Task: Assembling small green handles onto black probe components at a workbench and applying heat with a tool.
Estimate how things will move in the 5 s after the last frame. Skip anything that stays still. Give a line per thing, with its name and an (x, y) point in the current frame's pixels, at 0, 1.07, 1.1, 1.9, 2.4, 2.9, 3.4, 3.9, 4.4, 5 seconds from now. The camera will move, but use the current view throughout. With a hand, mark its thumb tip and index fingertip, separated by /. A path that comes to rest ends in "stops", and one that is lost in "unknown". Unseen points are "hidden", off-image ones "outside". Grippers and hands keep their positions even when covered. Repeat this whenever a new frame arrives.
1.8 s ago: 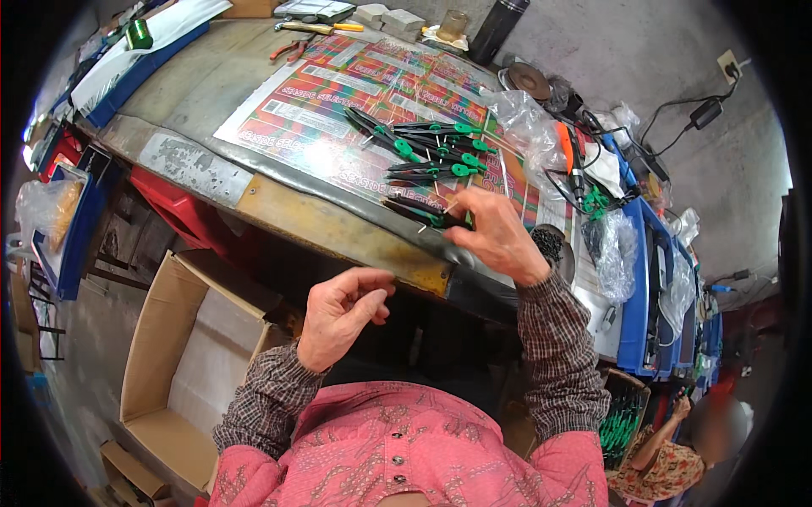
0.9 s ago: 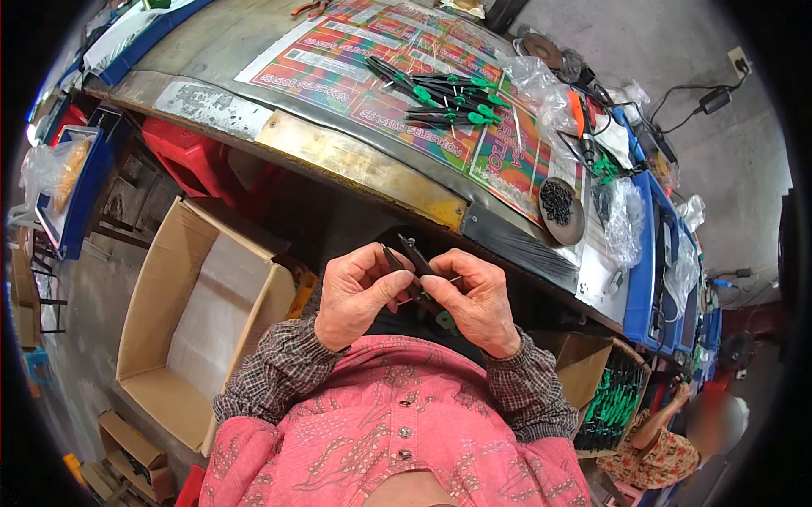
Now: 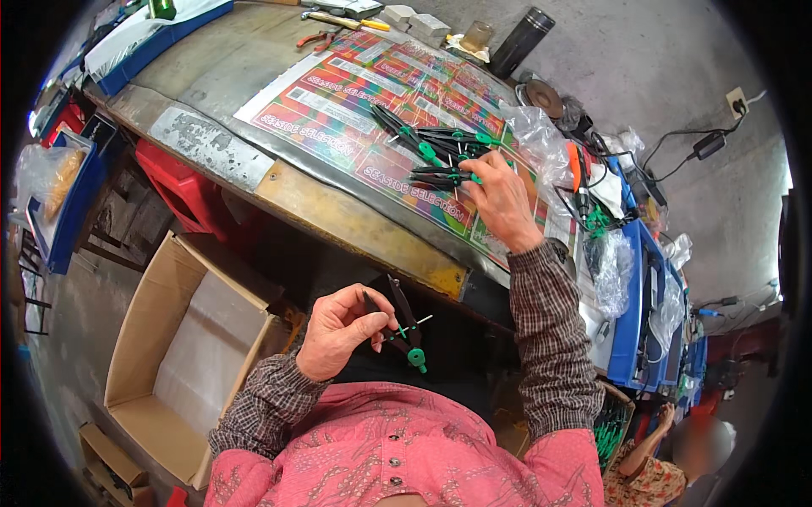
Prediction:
black drawing compass with green handle: (405, 330) (394, 333) (395, 336) (395, 348) (391, 347) (385, 338) (364, 320) (356, 316) (369, 343) (373, 356)
black drawing compass with green handle: (447, 176) (409, 325) (409, 327) (404, 345) (403, 344) (389, 332) (369, 314) (359, 311) (376, 342) (380, 353)
black drawing compass with green handle: (407, 132) (407, 132) (407, 132) (407, 132) (407, 132) (407, 132) (396, 129) (394, 253) (384, 337) (389, 349)
left hand: (385, 319)/(386, 314) (386, 323)/(395, 311) (387, 327)/(397, 314) (396, 356)/(400, 351) (383, 346)/(388, 340) (367, 335)/(370, 327) (348, 316)/(354, 309) (334, 307)/(340, 298) (368, 344)/(370, 338) (373, 357)/(374, 351)
right hand: (466, 186)/(467, 168) (419, 345)/(418, 337) (418, 348)/(416, 340) (411, 359)/(407, 355) (409, 346)/(406, 344) (428, 194)/(430, 186) (401, 146)/(407, 124) (394, 272)/(400, 247) (387, 363)/(391, 343) (397, 356)/(398, 352)

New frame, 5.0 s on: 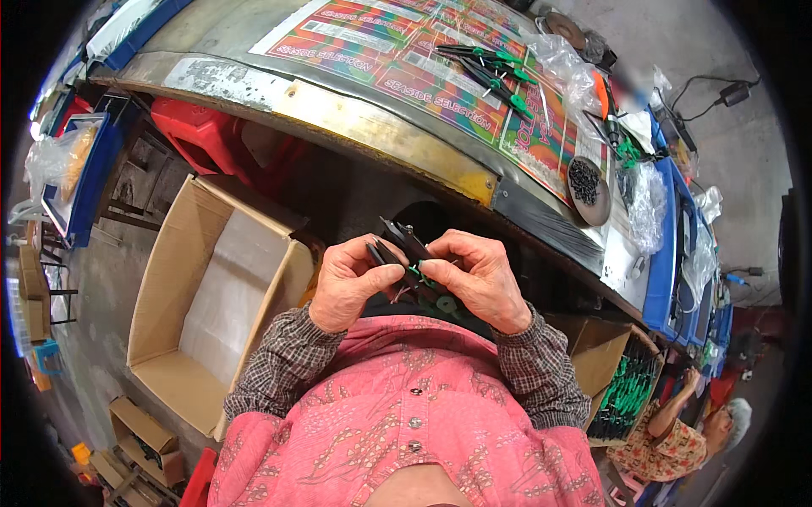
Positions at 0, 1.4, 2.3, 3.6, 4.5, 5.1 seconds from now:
black drawing compass with green handle: (400, 271) (460, 297) (640, 295) (603, 412) hidden hidden
black drawing compass with green handle: (407, 266) (460, 300) (637, 295) (602, 415) hidden hidden
black drawing compass with green handle: (416, 260) (475, 309) (642, 306) (601, 417) hidden hidden
left hand: (399, 268)/(401, 262) (495, 279)/(492, 272) (563, 271)/(563, 265) (523, 307)/(522, 308) (513, 302)/(514, 303) (504, 299)/(506, 301)
right hand: (425, 266)/(427, 264) (487, 349)/(499, 335) (653, 326)/(658, 328) (622, 405)/(628, 410) (610, 399)/(621, 408) (588, 414)/(606, 416)

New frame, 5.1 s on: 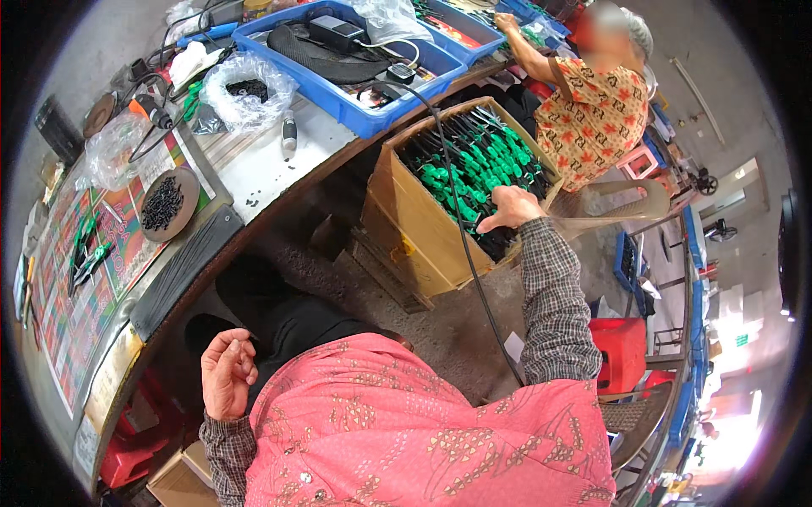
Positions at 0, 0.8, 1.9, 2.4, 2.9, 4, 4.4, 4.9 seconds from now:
black drawing compass with green handle: (81, 243) (81, 243) (81, 243) (81, 243) (84, 251) (163, 381) (180, 386) (177, 391)
left hand: (235, 342)/(243, 335) (234, 350)/(240, 344) (228, 357)/(235, 348) (165, 383)/(168, 371) (148, 393)/(149, 381) (141, 390)/(145, 387) (161, 394)/(165, 395) (156, 402)/(159, 396)
right hand: (482, 231)/(503, 205) (487, 230)/(502, 204) (430, 164)/(434, 133) (114, 245)/(108, 231) (86, 245)/(79, 239) (163, 388)/(153, 365) (172, 393)/(172, 383) (161, 388)/(161, 375)

